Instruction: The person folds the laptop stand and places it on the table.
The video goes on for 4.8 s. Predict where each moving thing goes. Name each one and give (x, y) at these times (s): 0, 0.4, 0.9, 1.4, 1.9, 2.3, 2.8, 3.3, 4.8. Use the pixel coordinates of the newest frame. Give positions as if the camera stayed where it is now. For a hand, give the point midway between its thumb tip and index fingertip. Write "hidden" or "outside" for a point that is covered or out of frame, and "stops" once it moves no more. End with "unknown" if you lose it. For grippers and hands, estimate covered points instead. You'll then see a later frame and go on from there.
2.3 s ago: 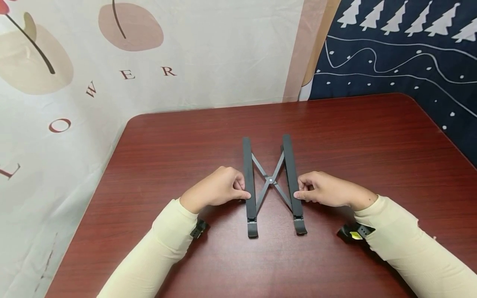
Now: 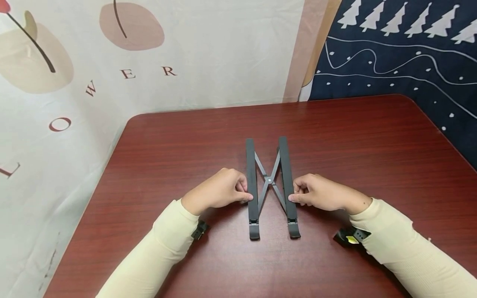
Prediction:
left hand: (242, 199) (244, 200) (244, 201) (246, 202) (248, 203) (249, 204) (250, 204) (251, 206) (252, 207)
right hand: (289, 201) (288, 202) (286, 203) (284, 204) (283, 205) (282, 205) (282, 206) (280, 207) (277, 209)

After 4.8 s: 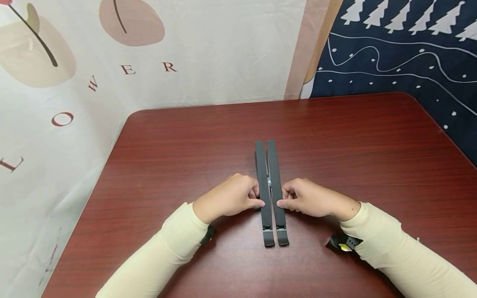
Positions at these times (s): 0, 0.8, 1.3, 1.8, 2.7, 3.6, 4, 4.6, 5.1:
left hand: (253, 205) (255, 206) (255, 205) (253, 206) (255, 217) (255, 211) (249, 207) (244, 197) (242, 199)
right hand: (278, 207) (276, 208) (276, 208) (276, 203) (259, 146) (265, 144) (271, 143) (283, 143) (284, 140)

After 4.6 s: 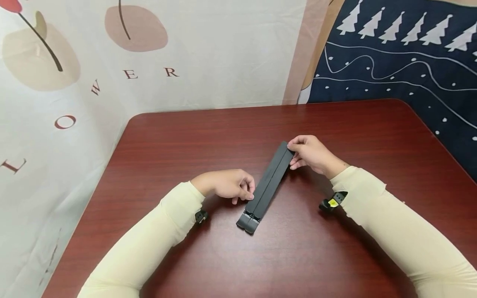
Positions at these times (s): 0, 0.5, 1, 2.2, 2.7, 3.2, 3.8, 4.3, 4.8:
black folding laptop stand: (269, 183) (270, 183) (269, 183) (275, 173) (275, 172) (276, 172) (275, 170) stops
left hand: (244, 199) (242, 201) (230, 221) (229, 204) (230, 203) (234, 203) (228, 192) (225, 188) (222, 177)
right hand: (281, 147) (283, 143) (283, 144) (297, 140) (298, 140) (301, 143) (307, 146) (309, 152) (306, 155)

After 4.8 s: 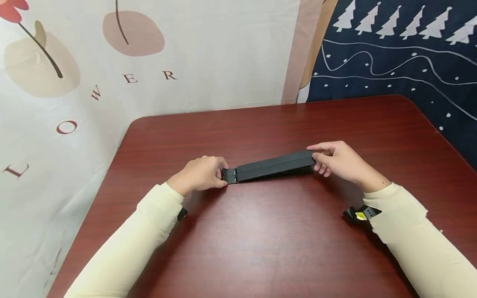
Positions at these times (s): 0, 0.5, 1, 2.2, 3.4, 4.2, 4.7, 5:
black folding laptop stand: (271, 167) (270, 169) (269, 170) (266, 174) (266, 183) (269, 188) stops
left hand: (220, 177) (219, 174) (221, 166) (223, 154) (240, 147) (255, 148) (255, 147) (251, 151)
right hand: (304, 154) (302, 160) (302, 168) (295, 186) (283, 208) (278, 219) (278, 218) (279, 210)

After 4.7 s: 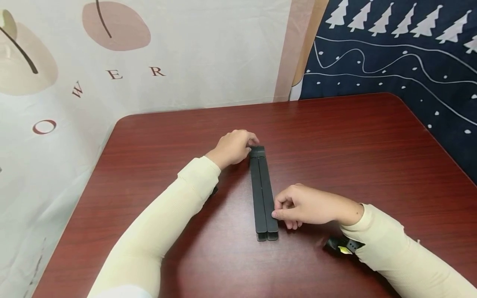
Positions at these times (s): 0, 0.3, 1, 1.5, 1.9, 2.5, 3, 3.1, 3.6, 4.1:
left hand: (248, 146) (243, 151) (241, 187) (245, 200) stops
right hand: (272, 220) (272, 212) (269, 206) (268, 206) (266, 205) stops

